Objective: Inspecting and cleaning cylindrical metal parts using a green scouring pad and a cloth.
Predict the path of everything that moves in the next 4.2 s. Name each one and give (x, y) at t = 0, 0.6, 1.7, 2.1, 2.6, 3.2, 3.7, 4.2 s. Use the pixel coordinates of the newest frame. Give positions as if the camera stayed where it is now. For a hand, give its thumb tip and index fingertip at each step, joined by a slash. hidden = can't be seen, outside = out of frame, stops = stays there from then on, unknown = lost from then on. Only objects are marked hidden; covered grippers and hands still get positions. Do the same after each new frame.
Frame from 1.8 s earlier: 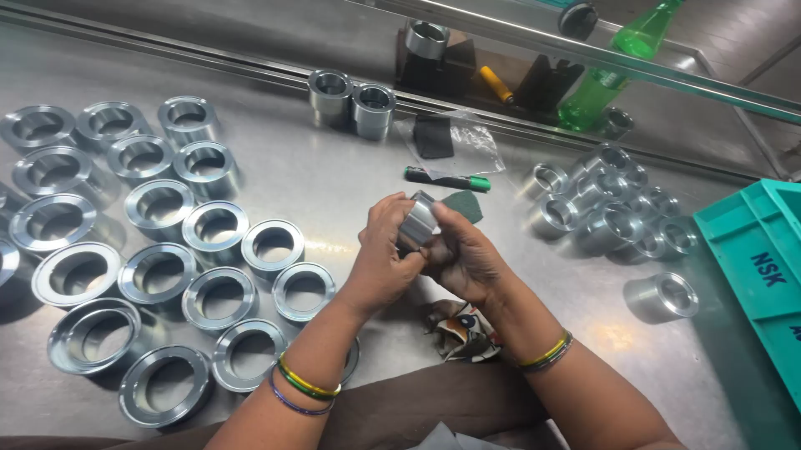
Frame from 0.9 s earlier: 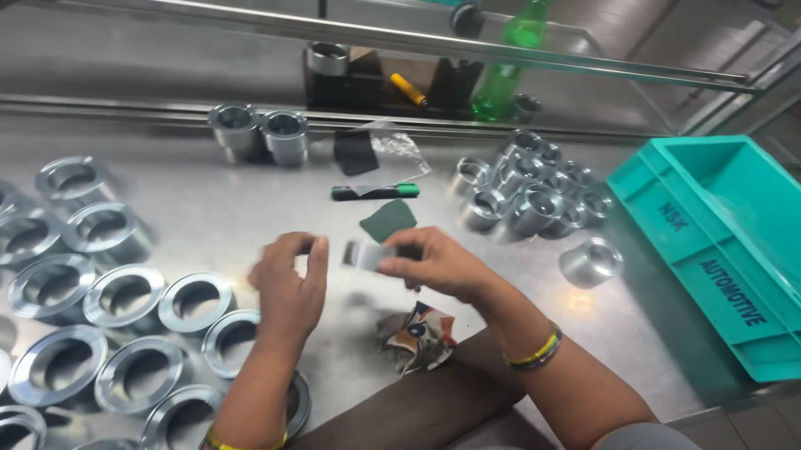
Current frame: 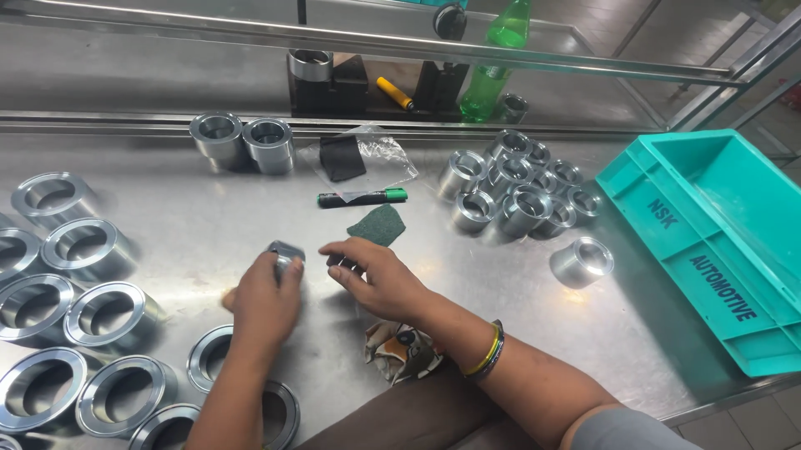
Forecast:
shiny steel ring: (285, 259) (330, 255) (316, 251) (309, 262) (424, 240) (485, 190) (477, 192) (477, 192)
shiny steel ring: (218, 357) (218, 357) (218, 357) (218, 357) (218, 357) (273, 299) (318, 261) (323, 261)
left hand: (305, 270)/(293, 275) (324, 291)/(318, 256) (323, 283)/(314, 250) (235, 248)/(287, 258) (308, 283)/(279, 307) (313, 304)/(272, 310) (337, 286)/(330, 259) (330, 301)/(324, 249)
right hand: (331, 274)/(321, 255) (339, 228)/(304, 251) (332, 233)/(315, 234) (317, 227)/(311, 250) (410, 264)/(418, 247) (448, 220)/(449, 203) (350, 244)/(317, 282) (344, 238)/(316, 255)

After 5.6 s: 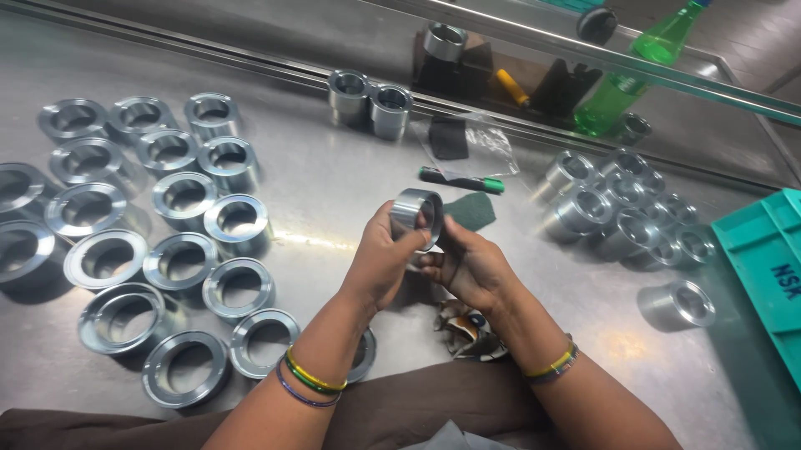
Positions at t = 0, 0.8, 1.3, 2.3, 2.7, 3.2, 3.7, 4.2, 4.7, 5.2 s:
shiny steel ring: (417, 219) (388, 217) (465, 248) (608, 277) stops
shiny steel ring: (238, 224) (238, 224) (238, 224) (417, 214) (439, 228) (434, 227) (435, 230) (399, 202) (332, 205) (285, 145)
left hand: (426, 233)/(420, 216) (350, 197)/(391, 190) (415, 216)/(401, 215) (426, 236)/(417, 210) (426, 264)/(435, 219) (427, 263)/(434, 219) (440, 263)/(434, 220) (414, 219)/(404, 203) (248, 154)/(280, 161) (263, 161)/(288, 154)
right hand: (456, 213)/(428, 223) (414, 249)/(395, 220) (464, 271)/(468, 223) (435, 228)/(438, 201) (459, 196)/(421, 213) (438, 222)/(434, 190) (457, 204)/(420, 222) (432, 218)/(430, 198) (333, 228)/(333, 214) (288, 159)/(280, 149)

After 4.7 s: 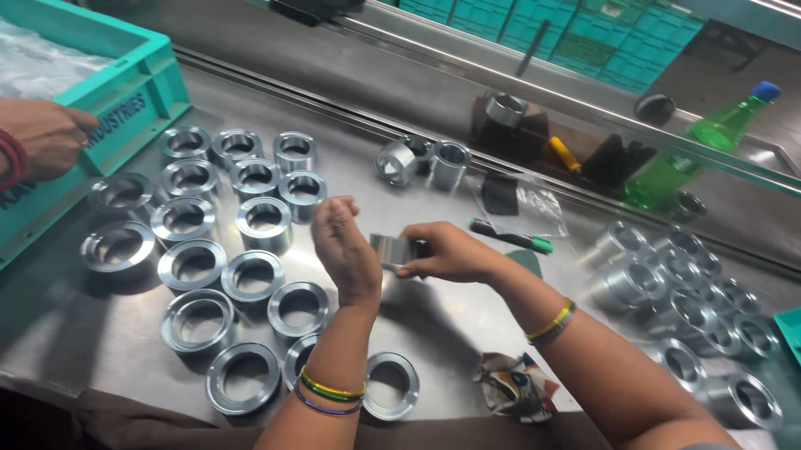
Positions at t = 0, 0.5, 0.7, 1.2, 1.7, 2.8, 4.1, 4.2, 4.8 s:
shiny steel ring: (392, 252) (351, 190) (348, 165) (340, 138) hidden (355, 146) stops
shiny steel ring: (397, 162) (397, 162) (372, 144) (361, 118) (357, 120) (357, 127) stops
shiny steel ring: (303, 195) (303, 195) (303, 195) (303, 195) (303, 195) (297, 186) (485, 273) stops
left hand: (344, 203)/(365, 210) (357, 210)/(376, 206) (372, 210)/(392, 208) (392, 210)/(407, 214) (400, 206)/(408, 212) (417, 219)/(420, 220) (480, 298)/(487, 275) (482, 296)/(489, 273) (478, 300)/(487, 263)
right hand: (400, 276)/(400, 263) (361, 207)/(356, 197) (346, 182)/(351, 172) (347, 136)/(336, 119) (325, 150)/(324, 106) (272, 185)/(272, 156) (489, 272)/(498, 245) (484, 277)/(496, 243) (513, 247)/(474, 248)

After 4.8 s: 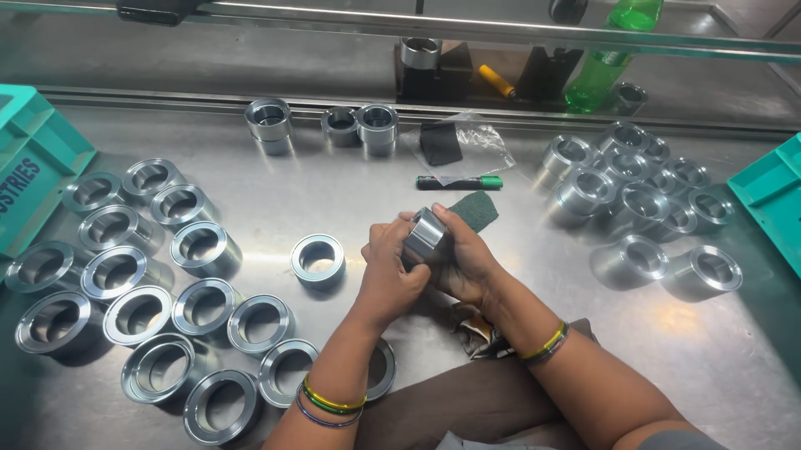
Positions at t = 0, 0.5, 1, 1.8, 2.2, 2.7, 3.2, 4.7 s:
shiny steel ring: (425, 235) (416, 234) (413, 230) (384, 232) (378, 234) (381, 252) (461, 253) (564, 243)
shiny steel ring: (318, 262) (318, 262) (318, 262) (318, 262) (318, 262) (318, 262) (318, 262) (415, 228)
left hand: (421, 269)/(420, 229) (418, 265)/(412, 226) (420, 267)/(412, 225) (337, 218)/(371, 227) (335, 213)/(369, 214) (313, 222)/(387, 215) (433, 249)/(392, 209) (412, 260)/(402, 219)
right hand: (438, 206)/(404, 217) (433, 210)/(417, 202) (401, 247)/(406, 197) (421, 213)/(410, 227) (392, 251)/(390, 207) (392, 302)/(371, 275) (464, 287)/(464, 269) (422, 212)/(398, 221)

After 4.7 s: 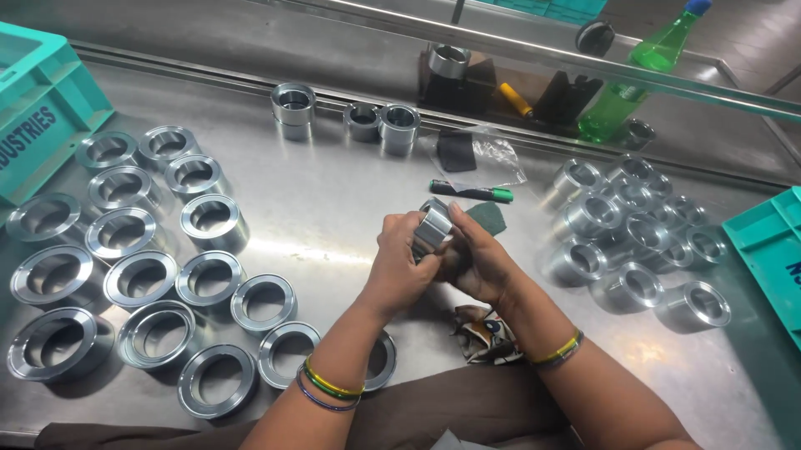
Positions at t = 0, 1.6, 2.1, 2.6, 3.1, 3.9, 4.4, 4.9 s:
shiny steel ring: (433, 228) (433, 227) (436, 227) (430, 221) (419, 210) (432, 221) (433, 223) (411, 222)
left hand: (431, 256)/(427, 216) (434, 253)/(434, 226) (434, 254)/(436, 223) (429, 252)/(428, 218) (425, 242)/(415, 206) (429, 256)/(430, 214) (429, 254)/(429, 218) (376, 201)/(401, 212)
right hand: (451, 210)/(423, 217) (685, 353)/(674, 324) unknown

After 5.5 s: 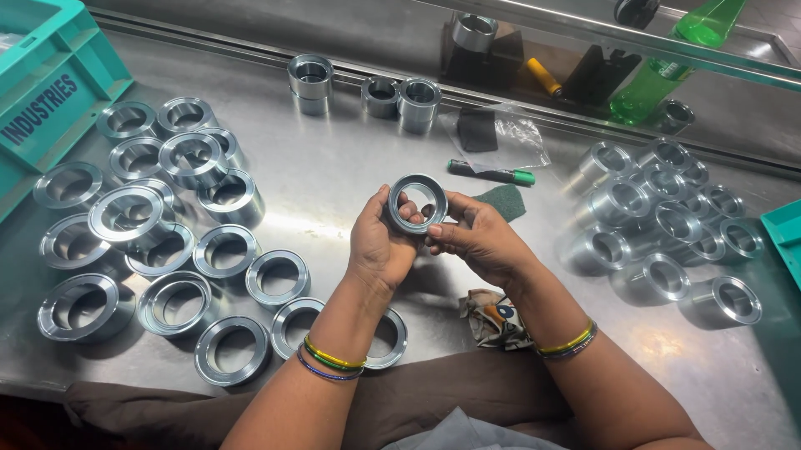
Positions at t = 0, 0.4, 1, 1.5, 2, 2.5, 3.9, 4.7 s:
shiny steel ring: (417, 205) (408, 216) (637, 265) (768, 296) (788, 300) outside stops
shiny steel ring: (380, 337) (380, 337) (380, 337) (380, 337) (379, 313) (383, 315) hidden (419, 181)
left hand: (384, 187)/(397, 198) (364, 185)/(416, 187) (463, 205)/(460, 210) (461, 248)/(453, 229) (412, 337)/(377, 337) (421, 354)/(405, 346) unknown
right hand: (432, 230)/(421, 198) (436, 242)/(426, 216) (611, 285)/(623, 251) (717, 314)/(738, 272) (697, 296)/(738, 267) (621, 331)/(629, 309) (556, 357)/(556, 353) (447, 230)/(431, 215)

